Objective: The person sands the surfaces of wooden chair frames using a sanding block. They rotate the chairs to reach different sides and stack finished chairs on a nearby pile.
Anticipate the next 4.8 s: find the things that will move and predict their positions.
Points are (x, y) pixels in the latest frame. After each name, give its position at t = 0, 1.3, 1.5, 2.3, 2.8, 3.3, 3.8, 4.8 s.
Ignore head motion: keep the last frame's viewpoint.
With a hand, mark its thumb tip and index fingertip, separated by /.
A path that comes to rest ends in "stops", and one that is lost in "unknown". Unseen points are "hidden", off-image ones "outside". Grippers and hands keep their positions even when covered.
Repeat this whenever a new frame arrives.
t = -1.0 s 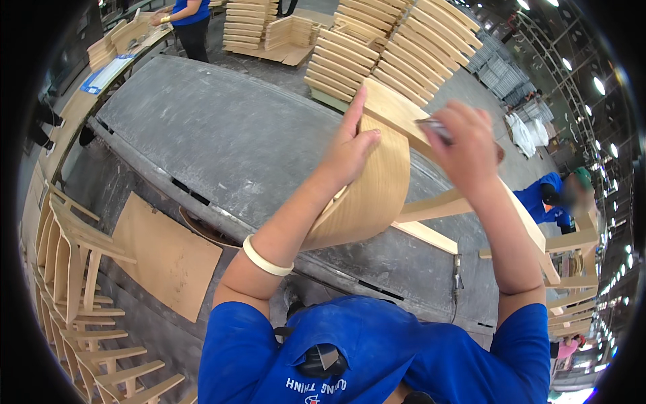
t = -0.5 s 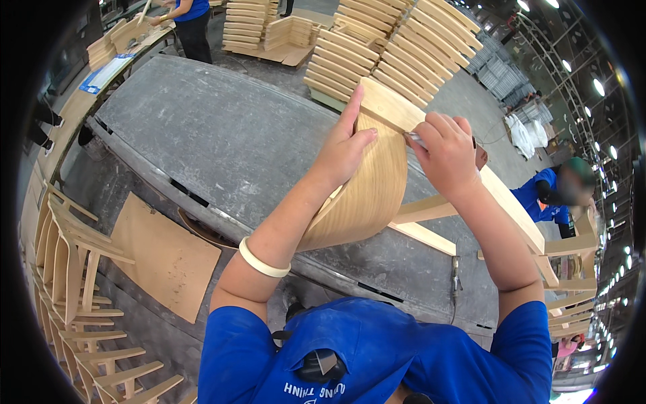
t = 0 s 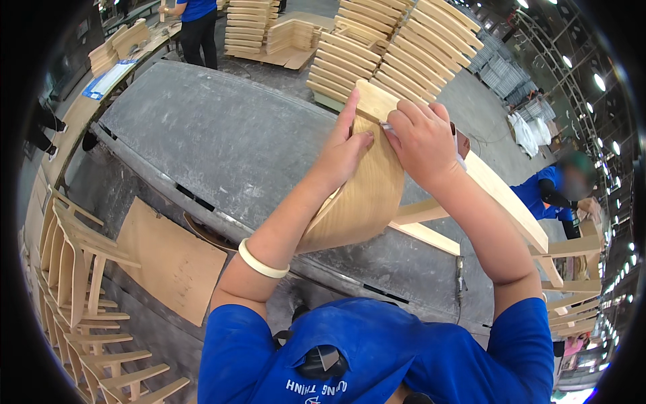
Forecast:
wooden chair frame with curved backrest: (389, 170) (418, 131) (425, 139) (433, 144) (414, 138) (399, 134) (393, 139) (395, 161)
folded sandpaper sheet: (454, 143) (464, 156) (504, 173) (495, 186) (499, 195) (447, 156) (464, 157) (367, 100)
left hand: (368, 135)/(357, 91) (356, 122)/(352, 83) (352, 117)/(353, 86) (316, 96)/(335, 85) (270, 236)/(273, 216) (286, 236)/(279, 228) (303, 220)/(290, 219) (296, 226)/(286, 224)
right hand: (399, 138)/(406, 134) (456, 162)/(463, 151) (486, 166)/(492, 153) (484, 178)/(489, 165) (490, 189)/(499, 179) (443, 161)/(454, 137) (463, 182)/(453, 159) (320, 120)/(311, 92)

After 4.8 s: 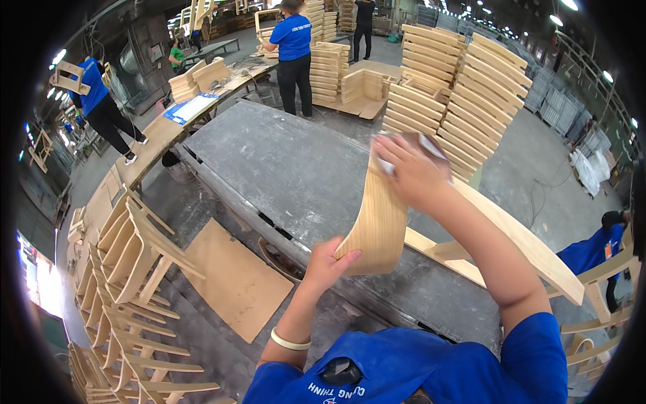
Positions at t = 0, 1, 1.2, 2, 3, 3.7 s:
wooden chair frame with curved backrest: (444, 202) (413, 178) (451, 193) (449, 200) (606, 194) (575, 227)
folded sandpaper sheet: (419, 151) (459, 193) (398, 151) (585, 285) (561, 320) (497, 302)
left hand: (361, 251)/(352, 250) (350, 243)/(343, 239) (341, 232)/(337, 230) (317, 236)/(313, 242) (631, 189)/(613, 183) unknown
right hand: (384, 167)/(376, 145) (424, 218)/(412, 190) (362, 181)/(357, 157) (577, 287)/(583, 274) (549, 317)/(563, 309) (488, 302)/(498, 287)

